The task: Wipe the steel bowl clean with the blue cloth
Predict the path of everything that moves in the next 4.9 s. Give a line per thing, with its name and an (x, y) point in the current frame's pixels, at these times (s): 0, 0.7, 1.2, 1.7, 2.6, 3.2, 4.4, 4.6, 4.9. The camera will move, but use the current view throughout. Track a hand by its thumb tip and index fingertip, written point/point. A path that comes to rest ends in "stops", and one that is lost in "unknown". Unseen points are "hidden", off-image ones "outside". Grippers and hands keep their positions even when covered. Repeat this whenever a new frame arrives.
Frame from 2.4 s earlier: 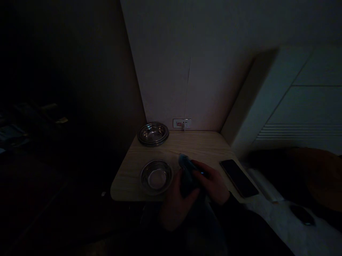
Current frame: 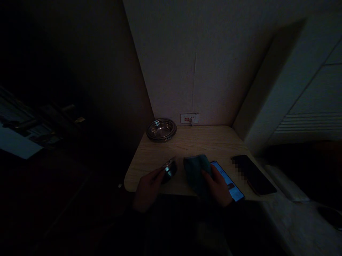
small steel bowl: (167, 171) (168, 168) (169, 168) (171, 167) (174, 168) (174, 167) (172, 166) (170, 169) (172, 169)
blue cloth: (196, 173) (190, 165) (179, 159) (180, 160) (179, 156) (185, 161) (184, 160) (173, 151) (176, 151)
left hand: (165, 171)/(167, 168) (157, 168)/(163, 168) (160, 169)/(165, 168) (165, 169)/(167, 166) (167, 171)/(170, 167) (167, 174)/(169, 171) (164, 170)/(166, 168) stops
right hand: (202, 169)/(201, 165) (196, 167)/(196, 151) (180, 170)/(176, 159) (179, 174)/(172, 165) (181, 161)/(178, 154) (175, 164)/(171, 162) (170, 167)/(168, 164) (173, 164)/(168, 159) (177, 159)/(171, 155)

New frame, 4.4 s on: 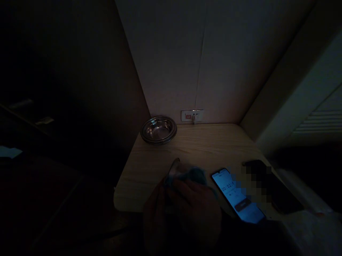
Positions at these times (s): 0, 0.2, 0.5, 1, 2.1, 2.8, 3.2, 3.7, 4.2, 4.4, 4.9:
small steel bowl: (173, 179) (172, 183) (174, 183) (173, 184) (169, 178) (171, 183) (169, 184) (168, 183) (167, 183) (168, 185) (170, 185)
blue cloth: (191, 176) (175, 163) (179, 162) (182, 169) (187, 176) (176, 162) (185, 172) (174, 166) (176, 166) (179, 167) (186, 177)
left hand: (163, 187)/(165, 183) (163, 186)/(166, 179) (165, 187)/(167, 180) (160, 189)/(163, 182) (158, 190)/(160, 187) (161, 193)/(162, 186) (162, 188)/(166, 183) (159, 185)/(164, 182) (162, 197)/(161, 189) (159, 206)/(156, 191) (159, 206)/(155, 193)
right hand: (173, 186)/(168, 181) (176, 181)/(169, 174) (181, 174)/(173, 168) (185, 171)/(179, 166) (173, 190)/(166, 184) (177, 180)/(170, 174) (174, 181)/(168, 176) (172, 184)/(167, 178) (175, 178)/(168, 173) (183, 167)/(175, 164) (191, 178)/(185, 171)

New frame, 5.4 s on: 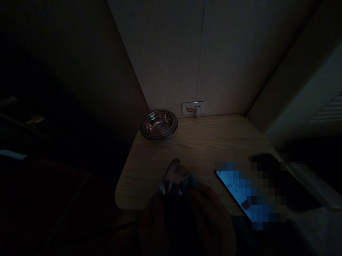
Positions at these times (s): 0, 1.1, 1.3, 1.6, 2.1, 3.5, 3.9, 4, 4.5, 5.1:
small steel bowl: (173, 183) (174, 187) (176, 186) (174, 182) (173, 182) (178, 176) (179, 181) (176, 178) (178, 178) (174, 180)
blue cloth: (189, 186) (193, 177) (192, 171) (199, 179) (196, 179) (197, 180) (182, 165) (196, 173) (196, 177) (180, 164)
left hand: (161, 204)/(161, 197) (164, 197)/(168, 192) (166, 198)/(169, 193) (165, 197)/(168, 192) (168, 201)/(168, 196) (171, 207)/(170, 197) (175, 204)/(173, 194) (171, 200)/(172, 189) (179, 205)/(177, 192) (171, 199)/(168, 188)
right hand: (195, 200)/(186, 188) (191, 184)/(181, 177) (194, 184)/(183, 177) (187, 192)/(177, 186) (187, 188)/(176, 182) (184, 194)/(177, 188) (182, 181)/(174, 178) (180, 182)/(173, 179) (182, 181)/(175, 178) (178, 181)/(172, 179)

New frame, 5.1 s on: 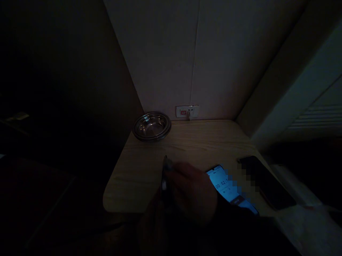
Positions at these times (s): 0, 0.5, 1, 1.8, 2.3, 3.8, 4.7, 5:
blue cloth: (170, 166) (170, 168) (168, 176) (176, 182) (175, 173) (172, 169) (170, 170) (168, 167)
left hand: (161, 201)/(158, 191) (163, 208)/(163, 196) (164, 209)/(163, 194) (159, 218)/(155, 204) (166, 214)/(161, 203) (160, 201)/(159, 195) (164, 217)/(160, 206) (167, 214)/(165, 203)
right hand: (168, 183)/(162, 181) (169, 182)/(162, 181) (166, 181)/(159, 178) (181, 185)/(173, 179) (179, 191)/(169, 183) (174, 180)/(165, 175) (168, 191)/(162, 187) (166, 188)/(160, 185)

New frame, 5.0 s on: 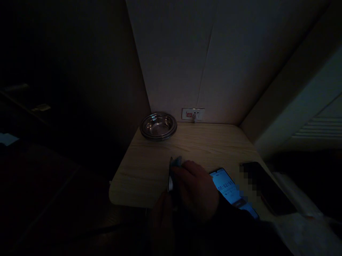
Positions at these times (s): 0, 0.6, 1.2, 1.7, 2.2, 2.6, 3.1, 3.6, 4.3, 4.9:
small steel bowl: (171, 183) (172, 187) (175, 189) (173, 184) (172, 179) (172, 183) (171, 182) (171, 181) (172, 180) (168, 182)
blue cloth: (177, 165) (179, 175) (183, 175) (184, 174) (179, 187) (177, 169) (176, 169) (178, 169) (180, 165) (175, 179)
left hand: (172, 210)/(170, 200) (179, 215)/(175, 207) (171, 210)/(170, 202) (165, 207)/(164, 193) (165, 199)/(165, 188) (167, 200)/(168, 189) (172, 207)/(168, 193) unknown
right hand: (175, 184)/(168, 181) (179, 182)/(171, 179) (184, 172)/(176, 169) (186, 176)/(180, 171) (182, 189)/(174, 184) (178, 186)/(171, 180) (177, 183)/(169, 177) (178, 185)/(171, 180) (177, 185)/(169, 179) (175, 184)/(168, 180)

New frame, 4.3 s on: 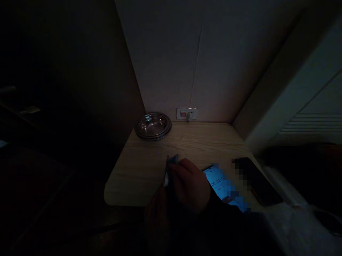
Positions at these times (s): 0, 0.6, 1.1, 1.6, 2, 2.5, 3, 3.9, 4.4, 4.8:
blue cloth: (173, 164) (168, 176) (172, 171) (179, 176) (174, 187) (170, 185) (171, 186) (174, 170) (175, 169) (184, 178)
left hand: (163, 202)/(162, 192) (161, 207)/(158, 196) (166, 207)/(162, 196) (157, 208)/(153, 193) (161, 204)/(156, 193) (163, 209)/(158, 194) (166, 205)/(161, 193) (165, 206)/(161, 194) (163, 204)/(160, 193) (157, 197)/(157, 189)
right hand: (169, 182)/(162, 178) (167, 182)/(161, 179) (170, 183)/(163, 179) (182, 177)/(174, 172) (176, 192)/(168, 186) (171, 186)/(165, 181) (171, 186)/(164, 180) (175, 186)/(166, 180) (176, 179)/(168, 175) (188, 184)/(180, 177)

